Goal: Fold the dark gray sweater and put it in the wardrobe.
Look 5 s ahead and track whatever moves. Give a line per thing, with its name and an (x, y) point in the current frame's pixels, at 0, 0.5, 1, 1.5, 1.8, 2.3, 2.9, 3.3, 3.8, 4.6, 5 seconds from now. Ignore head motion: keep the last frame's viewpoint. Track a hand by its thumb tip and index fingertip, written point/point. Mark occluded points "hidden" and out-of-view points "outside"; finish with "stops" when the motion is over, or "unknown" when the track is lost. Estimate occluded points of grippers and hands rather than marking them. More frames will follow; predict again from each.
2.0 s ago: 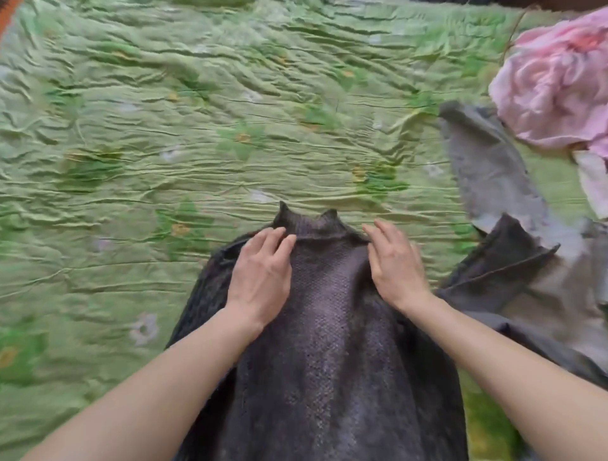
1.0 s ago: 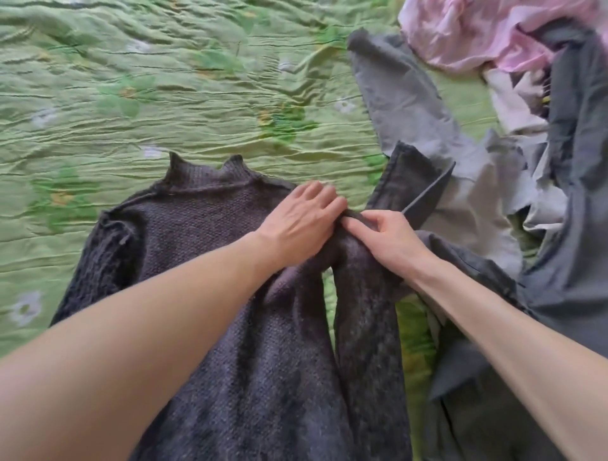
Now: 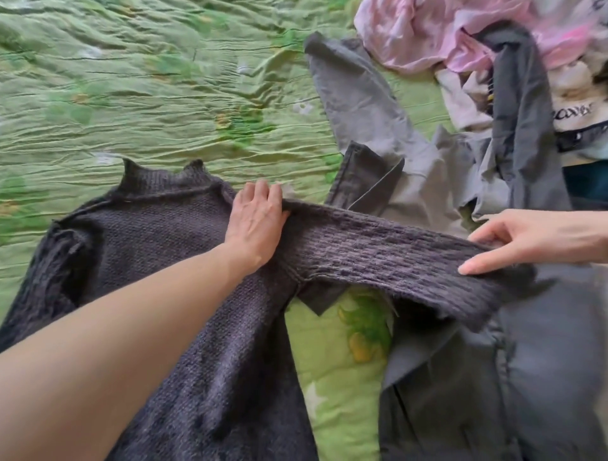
dark gray knit sweater: (195, 390) (208, 395) (201, 366) (199, 378) (197, 442) (171, 424) (176, 405) (177, 412) (180, 422) outside outside
left hand: (286, 210)/(273, 197) (292, 218)/(274, 205) (413, 270)/(399, 240) (420, 271)/(400, 247) (344, 247)/(334, 257) (123, 262)/(131, 266) (79, 273)/(73, 283) (71, 280)/(52, 275) (10, 393)/outside outside outside
right hand: (458, 273)/(457, 276) (522, 255)/(511, 248) (511, 285)/(519, 291) (475, 249)/(480, 256) (337, 266)/(325, 244) (309, 234)/(306, 224) (272, 227)/(286, 215) (241, 259)/(247, 228) (218, 294)/(221, 255) (25, 316)/(55, 269) outside/(42, 275)

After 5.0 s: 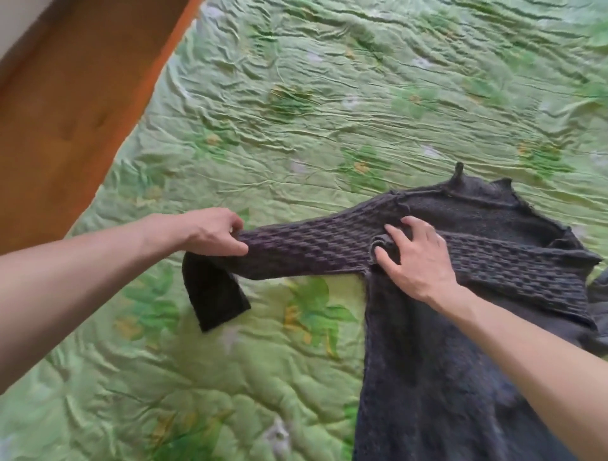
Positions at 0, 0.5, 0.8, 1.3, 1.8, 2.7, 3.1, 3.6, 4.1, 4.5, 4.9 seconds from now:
dark gray knit sweater: (461, 375) (449, 376) (445, 371) (425, 363) (447, 360) (463, 364) (461, 358) (469, 384) (476, 394) (485, 403) (503, 422)
left hand: (246, 250)/(229, 247) (213, 257)/(200, 256) (194, 247)/(188, 256) (155, 258)/(153, 264) (293, 226)/(292, 230) (417, 244)/(408, 218) (415, 255)/(417, 225) (433, 331)/(426, 296) (413, 410)/(405, 368) outside outside
right hand: (377, 248)/(389, 226) (328, 242)/(334, 214) (330, 240)/(333, 212) (288, 253)/(290, 220) (269, 284)/(286, 236) (587, 270)/(579, 290) (571, 282)/(600, 270) (564, 369)/(585, 355) (571, 458)/outside outside outside

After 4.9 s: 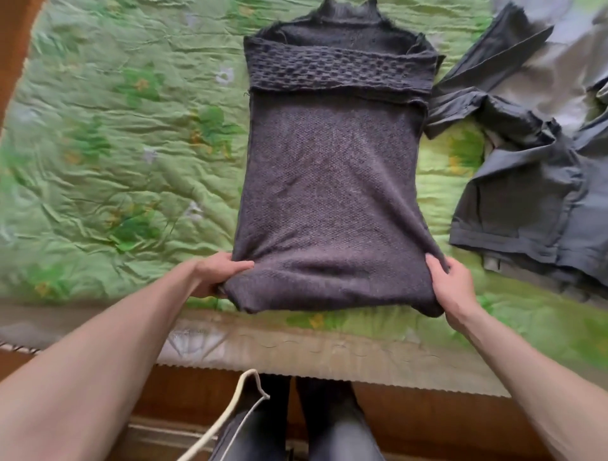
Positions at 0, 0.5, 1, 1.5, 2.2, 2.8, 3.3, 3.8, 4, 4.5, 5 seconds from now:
dark gray knit sweater: (333, 166) (329, 176) (333, 181) (329, 163) (331, 151) (330, 153) (329, 151) (329, 159) (330, 160) (328, 183) (329, 190)
left hand: (255, 265)/(255, 270) (243, 306)/(239, 305) (254, 217)/(235, 208) (300, 119)/(291, 99) (285, 37)/(287, 18) (283, 61)/(278, 53) (312, 61)/(311, 59) (314, 72)/(311, 38) (313, 73)/(318, 37) (331, 155)/(336, 130) (292, 279)/(302, 247)
right hand: (425, 255)/(422, 265) (419, 291)/(428, 299) (406, 237)/(414, 228) (381, 129)/(389, 114) (393, 45)/(401, 29) (398, 78)/(394, 63) (377, 61)/(381, 68) (370, 77)/(384, 52) (370, 76)/(383, 47) (350, 159)/(355, 133) (369, 274)/(370, 245)

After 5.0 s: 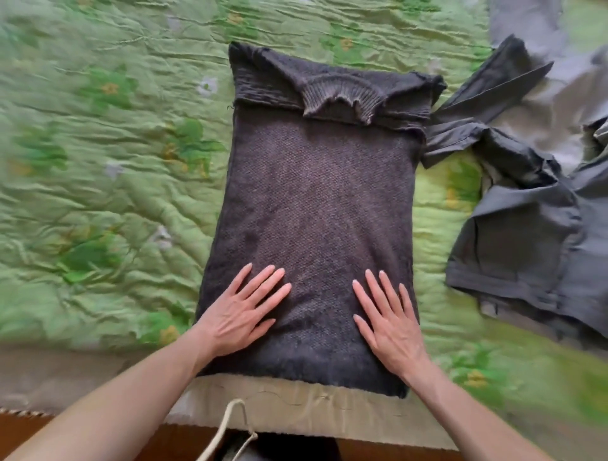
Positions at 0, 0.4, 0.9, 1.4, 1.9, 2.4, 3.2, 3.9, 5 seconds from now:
dark gray knit sweater: (318, 219) (322, 219) (322, 224) (325, 195) (323, 163) (324, 154) (328, 153) (332, 121) (332, 97)
left hand: (272, 319)/(285, 283) (240, 370)/(231, 332) (211, 342)/(218, 339) (226, 217)/(208, 227) (221, 131)/(214, 146) (236, 95)/(229, 112) (252, 236)/(267, 193) (230, 158)/(233, 142) (244, 30)/(235, 52)
right hand: (359, 316)/(361, 282) (375, 369)/(367, 340) (395, 392)/(372, 353) (422, 297)/(424, 300) (433, 176)/(433, 182) (423, 124)/(433, 126) (377, 249)/(377, 205) (410, 197)/(409, 186) (432, 59)/(443, 73)

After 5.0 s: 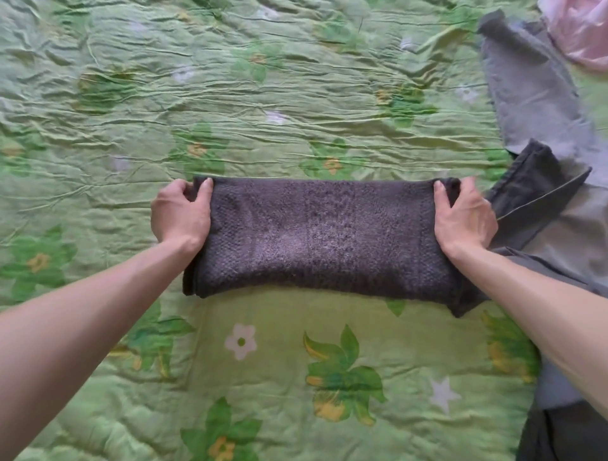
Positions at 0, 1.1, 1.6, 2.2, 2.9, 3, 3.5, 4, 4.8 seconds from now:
dark gray knit sweater: (323, 238) (327, 238) (324, 239) (323, 237) (257, 233) (251, 231) (250, 231) (256, 249) hidden
left hand: (204, 176)/(196, 196) (275, 222)/(249, 184) (332, 246)/(326, 200) (368, 243)/(373, 216) (213, 234)/(214, 211) (200, 220)/(185, 199) (230, 231)/(204, 196) (229, 242)/(227, 254) unknown
right hand: (442, 182)/(457, 192) (401, 235)/(420, 198) (415, 227)/(465, 204) (451, 185)/(456, 188) (278, 223)/(289, 180) (266, 217)/(281, 179) (257, 218)/(267, 182) (275, 237)/(300, 224) unknown

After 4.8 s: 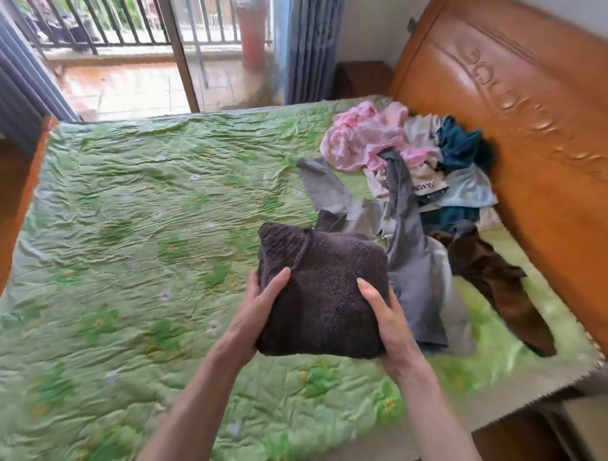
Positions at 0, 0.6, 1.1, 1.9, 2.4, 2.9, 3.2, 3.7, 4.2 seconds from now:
dark gray knit sweater: (323, 293) outside outside hidden hidden hidden hidden hidden hidden
left hand: (291, 274)/(279, 268) outside/(542, 336) outside unknown
right hand: (353, 285)/(357, 273) outside outside unknown

